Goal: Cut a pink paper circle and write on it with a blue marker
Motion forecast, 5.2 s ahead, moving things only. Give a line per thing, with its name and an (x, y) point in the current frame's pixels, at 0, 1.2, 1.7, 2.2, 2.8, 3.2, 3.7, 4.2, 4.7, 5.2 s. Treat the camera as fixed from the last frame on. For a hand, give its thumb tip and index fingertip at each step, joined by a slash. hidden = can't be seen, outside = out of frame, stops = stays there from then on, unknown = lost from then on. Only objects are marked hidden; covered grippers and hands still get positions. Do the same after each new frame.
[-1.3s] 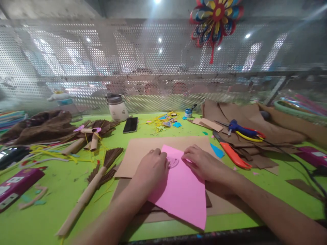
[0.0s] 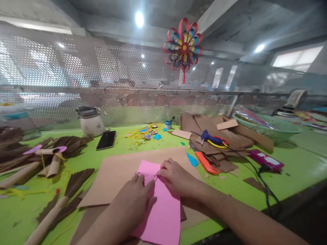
pink paper sheet: (160, 203) hidden (161, 193) (161, 197) stops
tan cardboard strip: (181, 134) (181, 134) (178, 130) (175, 125) (181, 137) (187, 148) (195, 164) (196, 163) (202, 164) (202, 164)

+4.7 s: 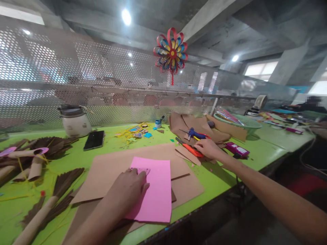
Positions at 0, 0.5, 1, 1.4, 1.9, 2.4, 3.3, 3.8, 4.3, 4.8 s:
right hand: (194, 145)/(196, 150) (181, 155)/(180, 159) (153, 169)/(156, 171) (151, 171)/(149, 171) (151, 171)/(149, 171) (152, 170)/(150, 172) (154, 169)/(154, 175) (154, 169)/(155, 175) (158, 168)/(158, 173) (171, 175)/(171, 179)

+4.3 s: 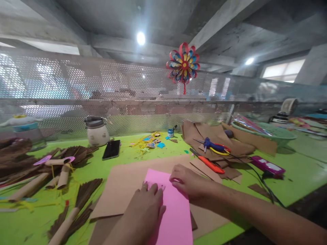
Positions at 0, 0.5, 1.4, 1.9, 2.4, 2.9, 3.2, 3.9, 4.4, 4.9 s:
pink paper sheet: (171, 208) (169, 207) (166, 203) (167, 201) (167, 199) (167, 197) (168, 198) (166, 201) (163, 204) (169, 207)
left hand: (162, 206)/(163, 195) (161, 203)/(163, 190) (160, 200)/(161, 188) (163, 198)/(162, 186) (162, 198)/(163, 183) (163, 197)/(161, 183) (163, 197)/(161, 184) (157, 192)/(155, 193) (149, 194)/(150, 200) (160, 207)/(162, 200)
right hand: (174, 183)/(175, 188) (190, 193)/(189, 197) (187, 188)/(183, 186) (187, 188)/(184, 186) (187, 188)/(184, 185) (187, 188)/(185, 185) (187, 188)/(184, 185) (190, 186)/(187, 189) (186, 187)/(188, 192) (170, 177)/(173, 180)

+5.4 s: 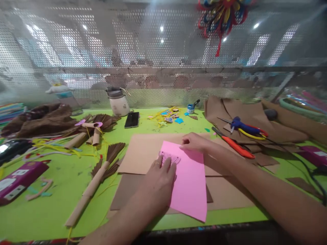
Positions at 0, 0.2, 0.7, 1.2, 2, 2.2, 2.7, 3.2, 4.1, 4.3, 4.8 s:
left hand: (172, 179)/(177, 172) (172, 178)/(176, 172) (177, 176)/(178, 164) (179, 177)/(178, 166) stops
right hand: (182, 148)/(186, 149) (182, 147)/(187, 149) (182, 147)/(186, 150) (181, 146)/(179, 148) (176, 145)/(175, 148) stops

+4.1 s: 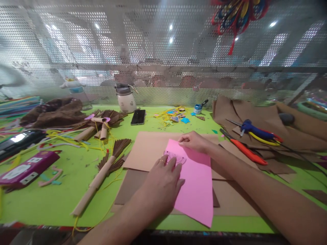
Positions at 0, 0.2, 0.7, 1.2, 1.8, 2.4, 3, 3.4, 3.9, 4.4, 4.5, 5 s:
pink paper sheet: (189, 181) (189, 181) (188, 181) (188, 180) (189, 182) (191, 188) (192, 190) (193, 190) (190, 179) (188, 177) (188, 177) (174, 170)
left hand: (184, 178)/(183, 166) (184, 178)/(183, 165) (184, 178)/(183, 164) (183, 178)/(184, 163) (184, 178)/(183, 166) (186, 179)/(181, 172) (185, 181)/(182, 173) (184, 182)/(181, 176) (184, 179)/(184, 162) (190, 182)/(186, 165) (194, 186)/(188, 165) (188, 185)/(184, 161)
right hand: (180, 145)/(179, 147) (180, 145)/(179, 147) (180, 144)/(180, 147) (181, 141)/(188, 146) (181, 146)/(189, 150) (180, 157)/(182, 162) (177, 158)/(179, 163) (178, 159)/(180, 165) (193, 149)/(201, 153) (194, 150)/(201, 153) (194, 151)/(201, 153) (189, 148)/(194, 151)

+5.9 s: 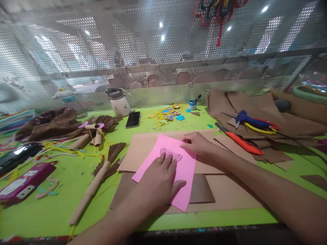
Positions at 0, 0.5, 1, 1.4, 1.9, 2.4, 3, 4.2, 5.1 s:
pink paper sheet: (168, 169) (168, 169) (168, 169) (167, 172) (165, 178) (164, 178) (168, 169) (166, 166) (166, 166)
clear plastic protractor: (171, 155) (172, 155) (172, 155) (172, 156) hidden hidden (173, 156) (183, 160) (183, 160)
left hand: (185, 182)/(178, 159) (185, 182)/(179, 159) (185, 182)/(178, 159) (184, 183)/(177, 160) (186, 182)/(179, 165) (186, 182)/(178, 169) (185, 182)/(179, 161) (201, 197)/(192, 166) (201, 197)/(192, 165)
right hand: (182, 146)/(182, 148) (182, 146)/(182, 148) (184, 146)/(185, 149) (181, 146)/(184, 150) (178, 155)/(181, 162) (178, 162)/(177, 167) (186, 146)/(190, 150) stops

